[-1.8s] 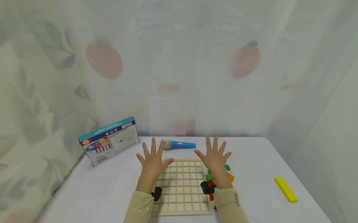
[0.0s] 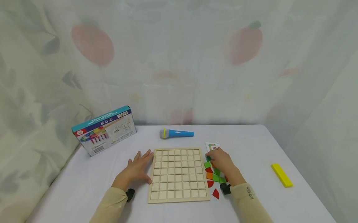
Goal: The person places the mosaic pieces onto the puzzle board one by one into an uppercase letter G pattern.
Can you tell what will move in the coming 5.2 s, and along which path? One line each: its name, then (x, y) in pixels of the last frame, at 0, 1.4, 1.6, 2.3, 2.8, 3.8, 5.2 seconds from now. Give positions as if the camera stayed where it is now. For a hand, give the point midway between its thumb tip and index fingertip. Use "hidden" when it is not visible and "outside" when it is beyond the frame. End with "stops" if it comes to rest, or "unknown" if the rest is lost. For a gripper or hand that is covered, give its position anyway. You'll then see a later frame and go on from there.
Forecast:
dark green quarter-circle tile: (209, 159) (204, 153) (193, 150) (166, 158) stops
right hand: (205, 159) (199, 156) (189, 153) (162, 159) (161, 159) (176, 155) (205, 166)

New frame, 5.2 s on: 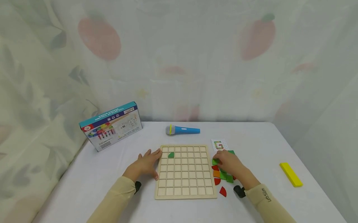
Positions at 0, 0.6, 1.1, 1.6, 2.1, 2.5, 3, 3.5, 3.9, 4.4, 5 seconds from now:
light green square tile: (215, 162) (194, 155) (180, 155) stops
orange square tile: (222, 162) (222, 162) (222, 162) (222, 162) (222, 162) (222, 162) (222, 162) (222, 161) (222, 160) (220, 158) (193, 154)
right hand: (211, 163) (190, 156) (176, 156) (174, 155) (174, 155) (175, 155) (186, 153) (211, 156) (217, 164) (215, 161) (189, 155)

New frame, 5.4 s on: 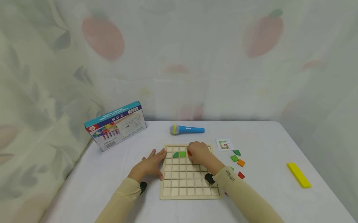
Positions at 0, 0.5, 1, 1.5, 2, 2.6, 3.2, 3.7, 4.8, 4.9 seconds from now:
dark green quarter-circle tile: (237, 152) (237, 152) (237, 152) (237, 152) (237, 151) (237, 152) (240, 152) (239, 152) (197, 152) (196, 153)
right hand: (185, 156) (183, 156) (183, 155) (196, 151) (232, 152) (233, 156) (235, 155) (235, 155) (191, 154) (190, 155)

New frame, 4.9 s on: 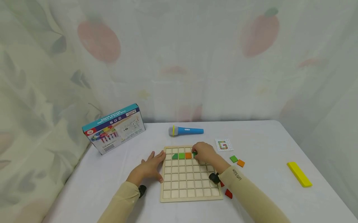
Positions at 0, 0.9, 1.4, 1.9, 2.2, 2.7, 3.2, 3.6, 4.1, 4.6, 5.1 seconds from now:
light green square tile: hidden hidden hidden (234, 159) (232, 158) (217, 153) (187, 157) (176, 162) stops
right hand: (189, 156) (200, 152) (223, 154) (229, 160) (227, 161) (212, 156) (182, 161) (172, 165) (169, 165) (168, 165) (179, 161)

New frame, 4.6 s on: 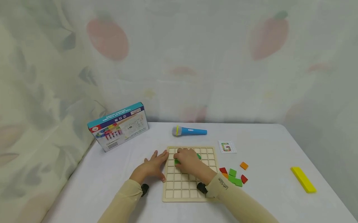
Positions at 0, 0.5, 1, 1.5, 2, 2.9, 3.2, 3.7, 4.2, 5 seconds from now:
orange square tile: (244, 165) (244, 165) (244, 165) (244, 165) (244, 165) (227, 157) (211, 158) (187, 166) (179, 168) (178, 169)
right hand: (171, 165) (183, 161) (213, 159) (233, 161) (241, 165) (223, 160) (206, 160) (183, 168) (175, 171) (186, 166)

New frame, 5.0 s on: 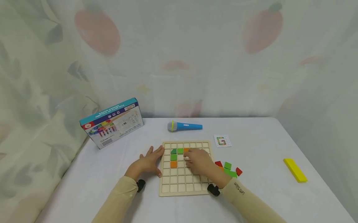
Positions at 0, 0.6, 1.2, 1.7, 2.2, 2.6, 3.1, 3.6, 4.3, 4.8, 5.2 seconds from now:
light green square tile: (228, 165) (228, 165) (228, 165) (228, 163) (209, 159) (187, 165) (174, 171) stops
right hand: (181, 161) (216, 159) (223, 166) (223, 165) (204, 161) (182, 167) (169, 173) (168, 174) (186, 162) (208, 157) (219, 161)

